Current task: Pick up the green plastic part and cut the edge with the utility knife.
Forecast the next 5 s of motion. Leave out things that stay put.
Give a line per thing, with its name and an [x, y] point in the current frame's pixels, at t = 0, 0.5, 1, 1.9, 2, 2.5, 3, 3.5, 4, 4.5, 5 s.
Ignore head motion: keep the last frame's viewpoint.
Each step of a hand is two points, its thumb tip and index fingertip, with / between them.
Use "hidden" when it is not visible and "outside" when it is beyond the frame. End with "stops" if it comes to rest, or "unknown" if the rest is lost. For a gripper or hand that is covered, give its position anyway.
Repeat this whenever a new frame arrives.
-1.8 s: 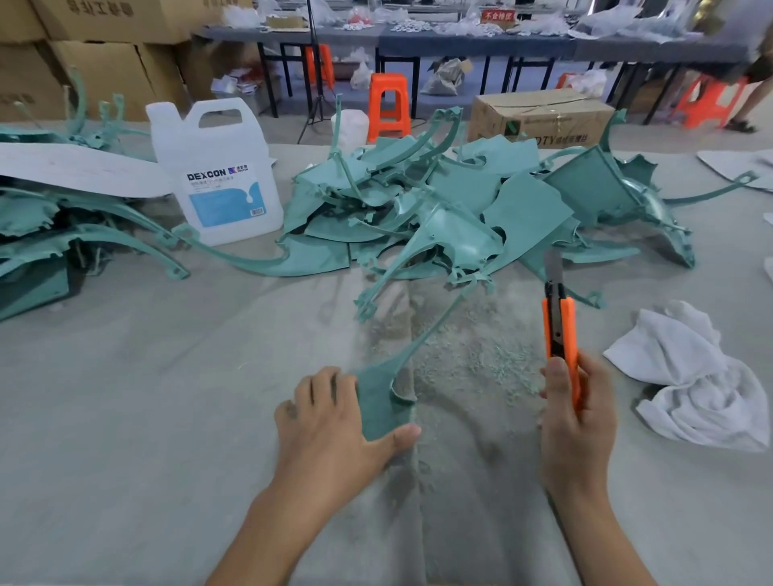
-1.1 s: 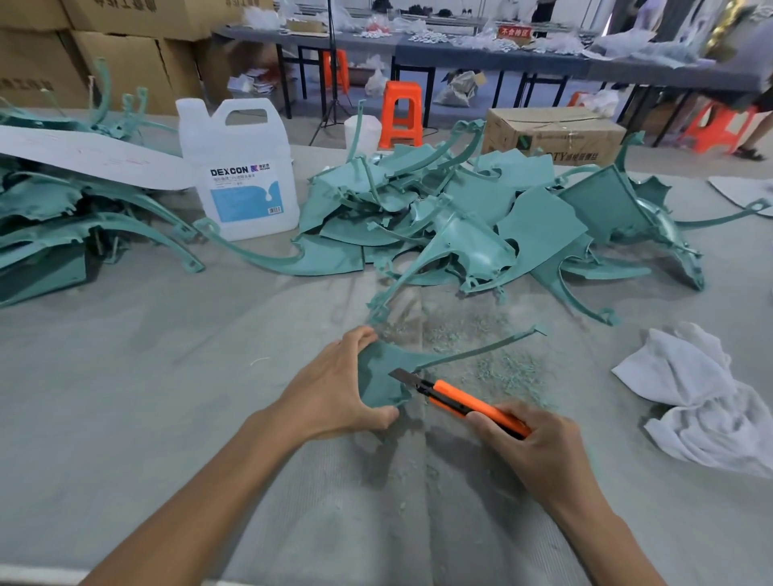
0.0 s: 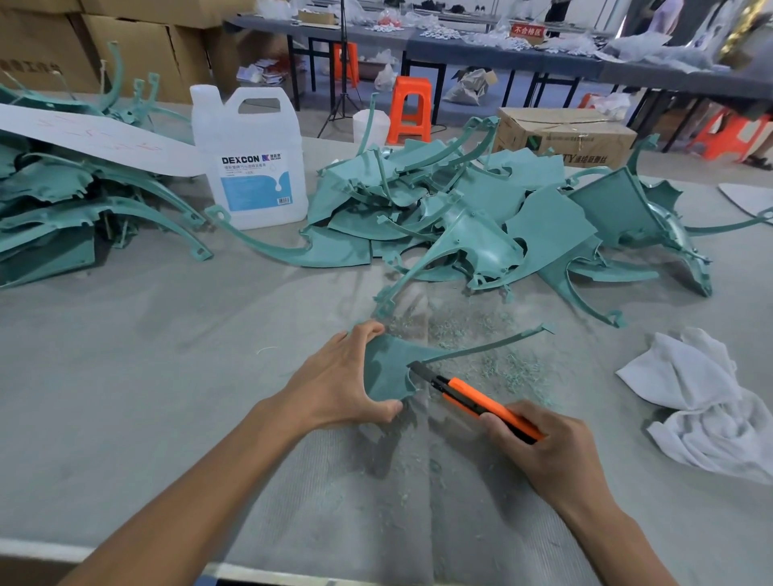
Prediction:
green plastic part with long arm: [389, 366] [393, 357] [396, 356] [397, 356] [397, 356] [400, 364] [417, 353] [423, 336] [413, 340] [414, 341] [423, 338]
orange utility knife: [477, 402] [481, 402] [489, 396] [494, 390] [499, 391] [510, 383] [585, 368] [554, 368] [495, 365] [501, 358] [524, 336]
left hand: [401, 407]/[382, 326] [412, 389]/[385, 323] [410, 385]/[387, 324] [410, 384]/[385, 325] [411, 383]/[383, 324] [399, 417]/[384, 340] [401, 361]/[419, 346] [413, 341]/[413, 355] [406, 344]/[398, 365] [406, 344]/[400, 357] [410, 345]/[391, 370]
right hand: [484, 419]/[498, 428] [493, 424]/[512, 437] [497, 417]/[515, 432] [502, 412]/[516, 428] [504, 414]/[519, 429] [515, 406]/[527, 423] [599, 389]/[579, 402] [558, 384]/[553, 401] [512, 399]/[506, 363] [517, 379]/[508, 347] [532, 353]/[525, 331]

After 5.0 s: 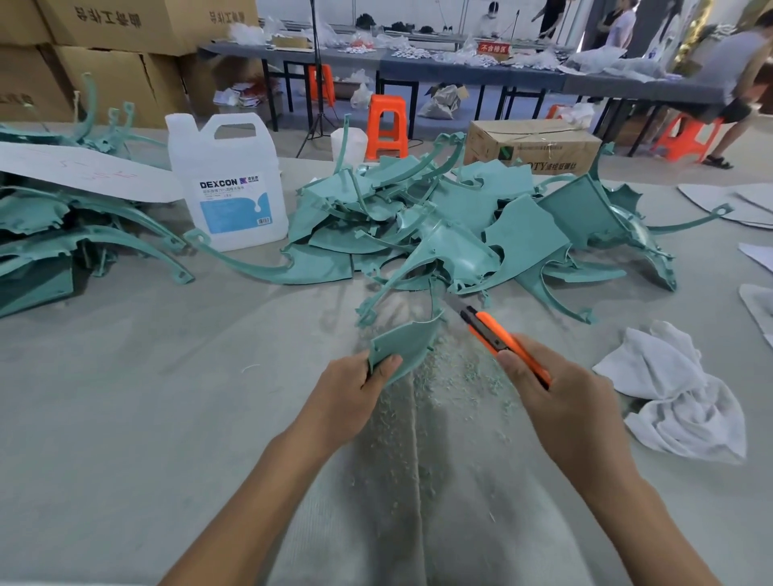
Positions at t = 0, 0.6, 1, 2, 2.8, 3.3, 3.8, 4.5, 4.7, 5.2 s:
green plastic part with long arm: [405, 347] [392, 347] [400, 344] [352, 335] [380, 334] [376, 346] [374, 347] [375, 342] [374, 340] [354, 381]
orange utility knife: [498, 338] [444, 362] [495, 347] [525, 359] [434, 380] [423, 307] [415, 324] [454, 305] [469, 379] [498, 386]
white cloth: [674, 391] [674, 391] [674, 391] [674, 391] [674, 391] [674, 391] [674, 391] [674, 391] [674, 391] [659, 370]
left hand: [393, 354]/[376, 381] [389, 352]/[371, 383] [390, 365]/[382, 372] [365, 282]/[324, 293] [373, 313]/[379, 290] [372, 317]/[370, 305] [375, 314]/[371, 305] [364, 322]/[361, 302] [366, 325]/[362, 304] [305, 363]/[344, 358]
right hand: [506, 354]/[499, 334] [452, 390]/[456, 354] [502, 362]/[493, 347] [536, 380]/[529, 368] [436, 404]/[429, 373] [424, 342]/[425, 298] [408, 356]/[411, 316] [451, 333]/[452, 324] [473, 396]/[476, 386] [649, 400]/[677, 381]

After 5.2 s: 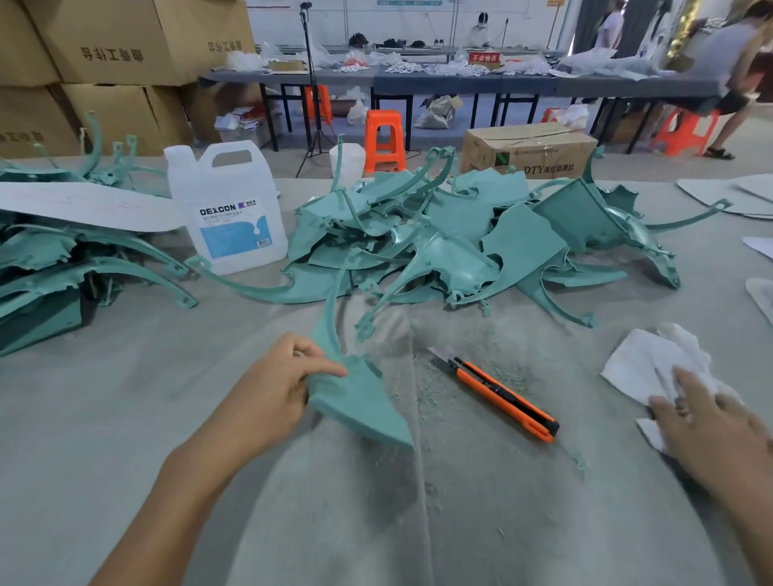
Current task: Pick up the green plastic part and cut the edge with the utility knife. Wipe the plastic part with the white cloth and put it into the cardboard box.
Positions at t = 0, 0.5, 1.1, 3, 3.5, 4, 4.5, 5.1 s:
green plastic part with long arm: [356, 399] [337, 419] [349, 424] [358, 400] hidden hidden hidden hidden
white cloth: [664, 372] [669, 374] [480, 426] [446, 422] hidden hidden hidden hidden
left hand: [306, 384]/[344, 376] [275, 362]/[269, 395] [313, 327]/[317, 345] [291, 345]/[292, 339] unknown
right hand: [656, 404]/[685, 382] [682, 375]/[695, 415] [473, 418]/[491, 396] [420, 367]/[404, 352] unknown

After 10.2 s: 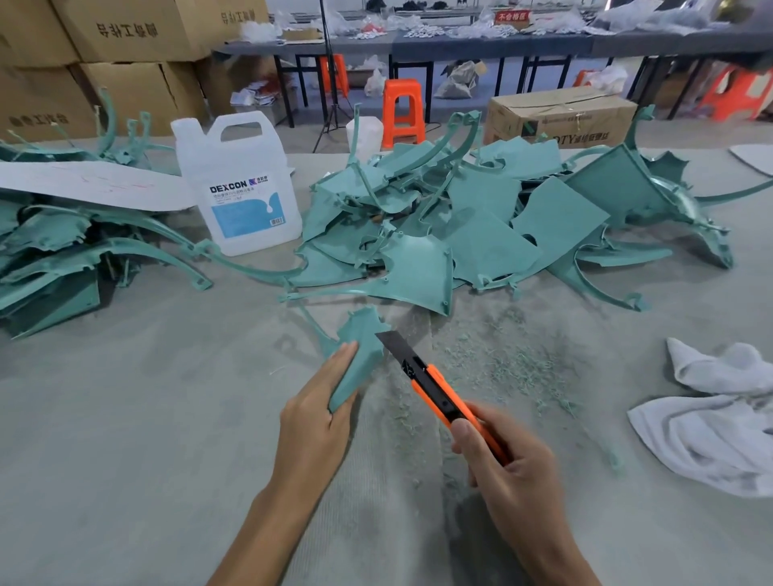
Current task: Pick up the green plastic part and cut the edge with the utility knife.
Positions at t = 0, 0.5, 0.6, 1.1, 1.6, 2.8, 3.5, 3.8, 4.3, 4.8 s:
orange utility knife: [442, 396] [461, 384] [441, 396] [450, 380] [446, 387] [485, 359] [494, 361] [498, 363] [534, 354] [551, 353]
green plastic part with long arm: [359, 350] [369, 357] [367, 358] [367, 366] [372, 374] [390, 418] [405, 408] [404, 409] [404, 409] [430, 415]
green plastic part with long arm: [417, 273] [417, 273] [417, 273] [417, 273] [417, 273] [417, 273] [417, 273] [417, 273] [496, 250] [539, 210]
left hand: [347, 389]/[351, 341] [361, 387]/[367, 351] [361, 389]/[368, 351] [361, 391]/[360, 359] [364, 391]/[365, 374] [360, 388]/[362, 353] [473, 501]/[434, 400] [375, 356]/[353, 321] [382, 228]/[370, 259] [458, 374]/[405, 357]
right hand: [458, 432]/[450, 404] [475, 416]/[468, 395] [465, 423]/[458, 400] [465, 410]/[457, 395] [465, 414]/[460, 394] [495, 395]/[489, 383] [506, 392]/[498, 381] [509, 391]/[498, 380] [542, 391]/[526, 382] [557, 389]/[545, 376]

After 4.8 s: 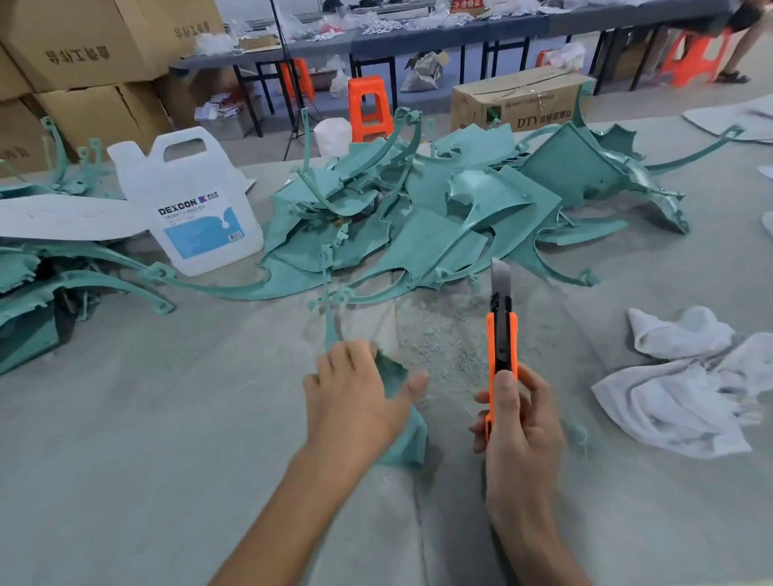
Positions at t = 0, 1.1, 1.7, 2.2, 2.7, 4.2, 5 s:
orange utility knife: [502, 341] [502, 416] [473, 412] [479, 408] [487, 392] [462, 397] [465, 387]
green plastic part with long arm: [393, 417] [377, 396] [376, 402] [376, 403] [389, 388] [379, 392] [379, 396]
left hand: [419, 372]/[368, 360] [401, 444]/[362, 379] [399, 446]/[363, 386] [400, 448]/[364, 359] [428, 421]/[368, 381] [399, 434]/[361, 347] [408, 434]/[355, 357]
right hand: [509, 376]/[500, 364] [526, 445]/[511, 418] [494, 423]/[493, 411] [498, 425]/[492, 408] [503, 407]/[503, 394] [480, 416]/[482, 409] [479, 413]/[488, 402]

